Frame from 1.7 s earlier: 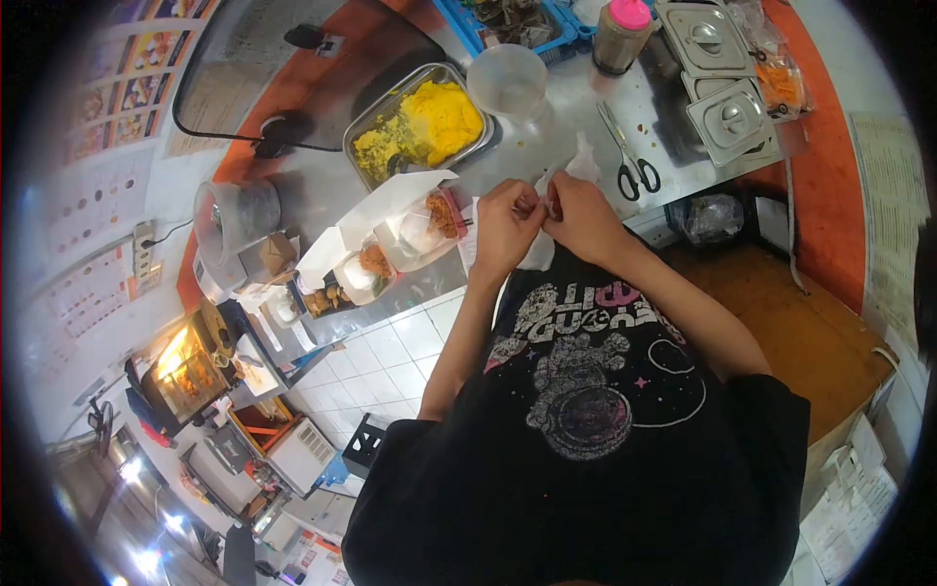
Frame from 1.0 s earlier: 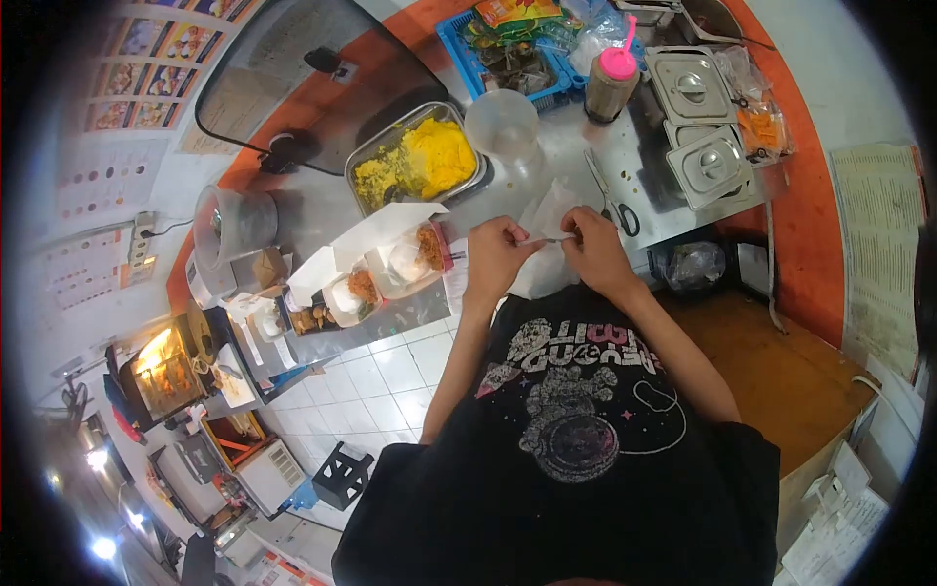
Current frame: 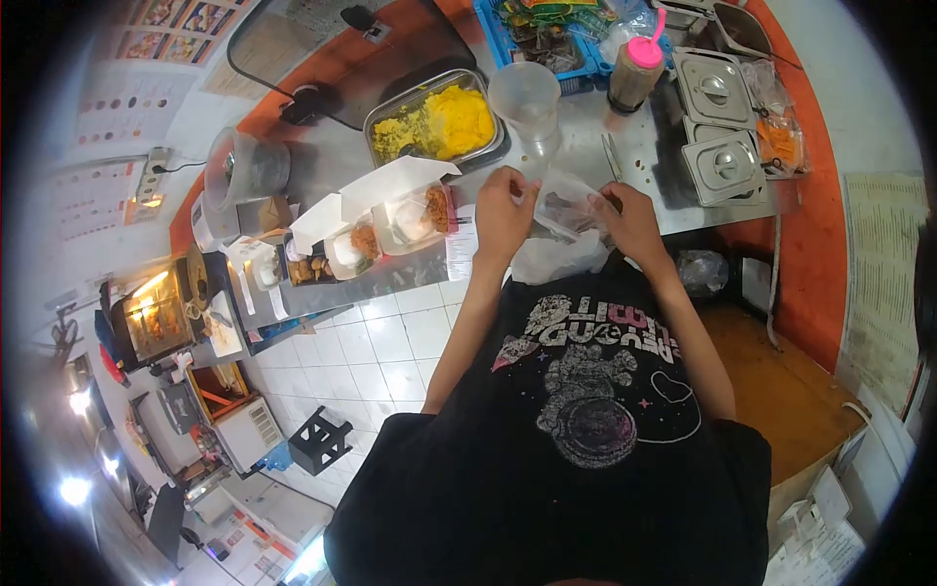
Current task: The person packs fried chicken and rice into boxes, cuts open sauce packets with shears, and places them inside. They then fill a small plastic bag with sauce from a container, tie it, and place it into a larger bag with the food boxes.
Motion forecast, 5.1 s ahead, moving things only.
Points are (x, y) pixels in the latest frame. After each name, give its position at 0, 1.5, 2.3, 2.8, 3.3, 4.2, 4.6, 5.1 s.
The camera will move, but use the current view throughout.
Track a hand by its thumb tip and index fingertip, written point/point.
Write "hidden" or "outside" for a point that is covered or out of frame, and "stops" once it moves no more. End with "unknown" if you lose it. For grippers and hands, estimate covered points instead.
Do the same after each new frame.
white translucent plastic bag: (562, 231) (563, 215) (562, 219) (549, 216) (553, 219) (556, 229) (574, 244) (673, 276)
clear pouch of red-brown sauce: hidden hidden hidden hidden hidden (563, 207) (636, 289) (740, 450)
left hand: (541, 194)/(529, 186) (575, 222)/(571, 218) (565, 203)/(551, 203) (526, 194)/(521, 195) (540, 197)/(540, 187) (548, 194)/(548, 178) (575, 240)/(582, 187) (645, 277)/(668, 263)
right hand: (597, 203)/(603, 199) (584, 226)/(591, 212) (591, 208)/(599, 206) (573, 209)/(582, 205) (569, 208)/(573, 200) (586, 207)/(594, 206) (576, 220)/(579, 212) (726, 497)/(750, 460)

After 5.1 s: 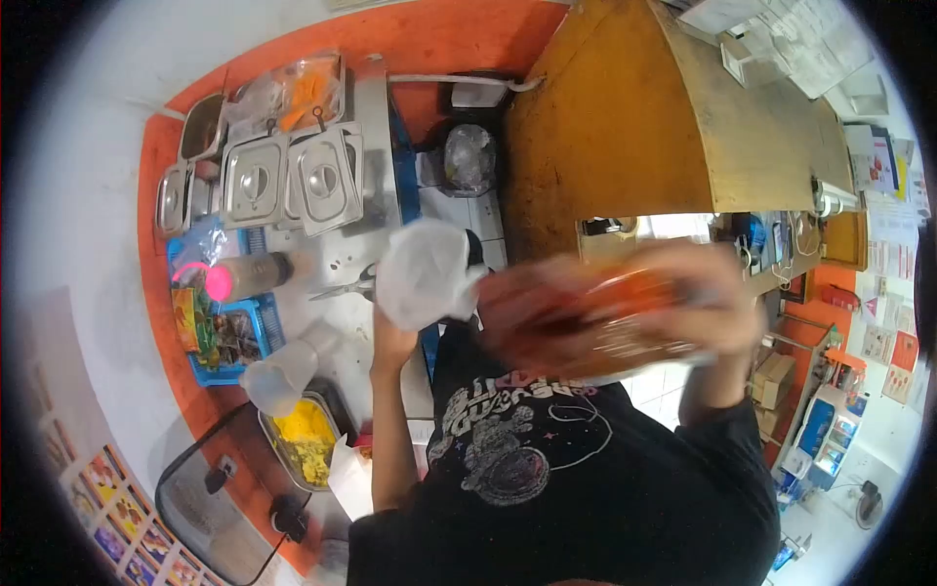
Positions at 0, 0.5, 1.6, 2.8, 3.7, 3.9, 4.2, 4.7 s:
white translucent plastic bag: (425, 272) (499, 189) (475, 149) (473, 131) hidden hidden hidden hidden
clear pouch of red-brown sauce: (586, 316) (746, 86) hidden hidden (770, 149) (724, 132) (701, 159) (500, 278)
left hand: (426, 305)/(413, 275) (480, 217)/(478, 197) (468, 128)/(469, 123) (463, 117)/(461, 117) (640, 163)/(631, 128) (723, 175)/(704, 115) (631, 210)/(642, 154) (441, 390)/(357, 302)
right hand: (653, 342)/(611, 290) (688, 138)/(701, 96) (470, 175)/(473, 168) (484, 186)/(480, 174) (791, 165)/(786, 144) (764, 174)/(771, 115) (753, 249)/(734, 113) (610, 80)/(515, 57)

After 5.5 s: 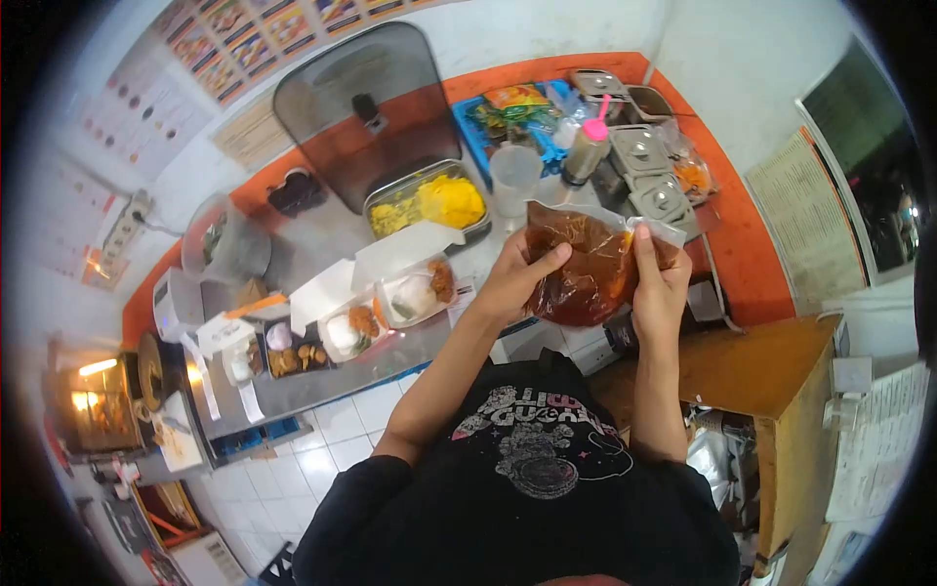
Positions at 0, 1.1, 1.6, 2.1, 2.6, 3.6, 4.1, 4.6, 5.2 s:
clear pouch of red-brown sauce: (586, 267) (416, 268) (385, 245) (384, 235) (387, 271) (349, 376) (330, 445) (417, 254) (513, 238)
left hand: (566, 246)/(570, 224) (367, 244)/(413, 216) (318, 275)/(368, 196) (372, 266)/(391, 199) (338, 296)/(430, 213) (345, 406)/(348, 223) unknown
right hand: (643, 232)/(626, 235) (384, 253)/(403, 236) (380, 275)/(396, 222) (362, 223)/(375, 144) (362, 255)/(357, 85) (315, 449)/(209, 289) (269, 395)/(187, 274) (474, 58)/(430, 83) (466, 99)/(498, 124)

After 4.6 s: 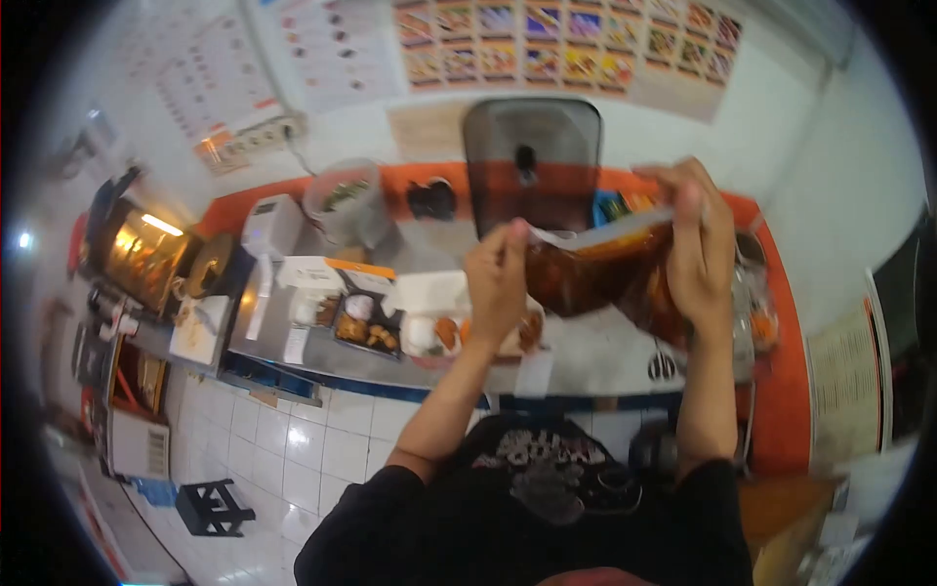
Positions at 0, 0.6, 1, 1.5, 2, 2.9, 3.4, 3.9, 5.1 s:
clear pouch of red-brown sauce: (600, 271) (658, 288) (624, 238) (601, 196) (618, 207) (611, 205) (585, 211) (568, 231) (544, 269)
left hand: (524, 224)/(526, 244) (631, 247)/(629, 227) (602, 191)/(597, 193) (493, 247)/(556, 223) (525, 226)/(559, 209) (515, 233)/(559, 205) (502, 249)/(562, 204) (512, 230)/(581, 187) unknown
right hand: (699, 178)/(656, 176) (677, 194)/(676, 216) (644, 256)/(647, 235) (670, 180)/(662, 160) (683, 205)/(679, 183) (601, 194)/(590, 178) (567, 226)/(586, 174) (548, 276)/(606, 201) (508, 356)/(536, 248)

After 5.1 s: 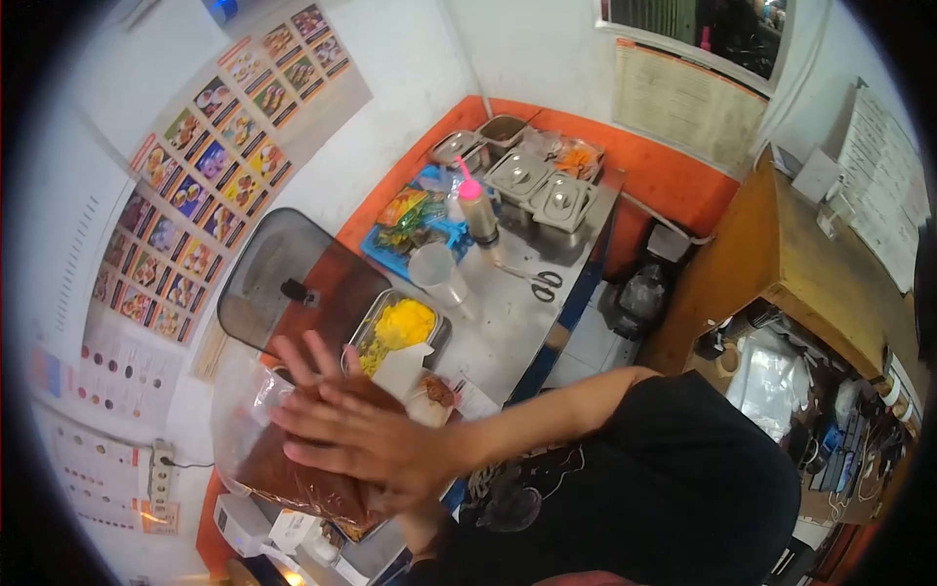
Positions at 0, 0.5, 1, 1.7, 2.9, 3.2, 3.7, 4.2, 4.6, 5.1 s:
clear pouch of red-brown sauce: (307, 447) (345, 434) (415, 333) (392, 374) (318, 334) (324, 312) (334, 319) (339, 310) (381, 320) (437, 282)
right hand: (362, 518)/(287, 443) (369, 444)/(331, 364) (399, 406)/(379, 371) (406, 367)/(396, 303) (286, 261)/(313, 276) (327, 274)/(328, 280) (306, 297)/(329, 304) (315, 279)/(339, 296) (386, 357)/(371, 330) (438, 255)/(439, 267)

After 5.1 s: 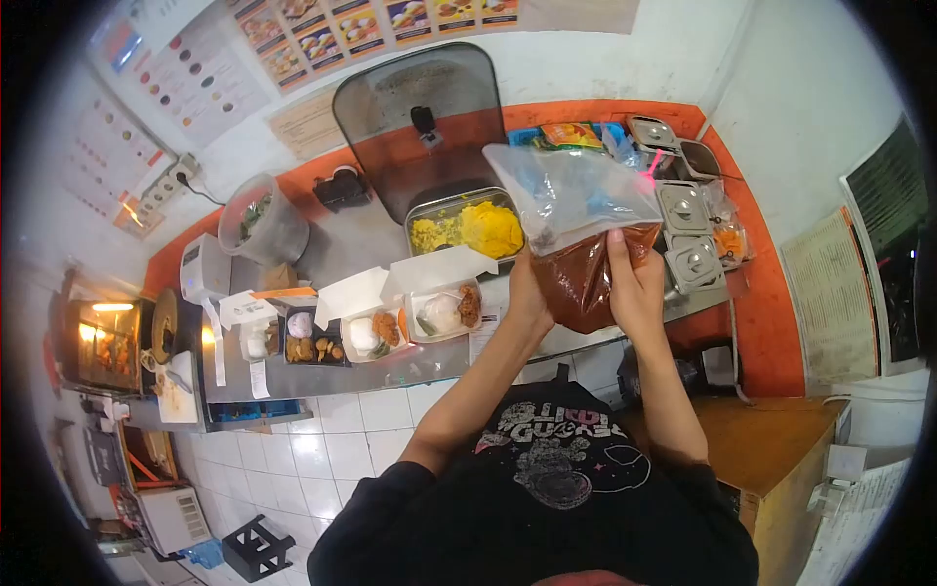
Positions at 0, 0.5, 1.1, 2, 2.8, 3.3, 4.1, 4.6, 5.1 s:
clear pouch of red-brown sauce: (581, 249) (670, 261) (685, 253) (742, 237) (671, 232) (712, 224) (678, 182) (669, 272) (632, 289)
left hand: (533, 229)/(565, 223) (613, 241)/(639, 240) (638, 241)/(664, 241) (734, 277)/(722, 223) (633, 224)/(649, 193) (704, 197)/(723, 137) (644, 129)/(643, 118) (652, 261)/(647, 246) (639, 290)/(632, 289)
right hand: (612, 236)/(598, 242) (696, 242)/(679, 254) (710, 241)/(695, 235) (728, 233)/(735, 208) (681, 249)/(671, 224) (700, 204)/(700, 196) (732, 199)/(727, 200) (680, 229)/(681, 242) (623, 307)/(630, 298)

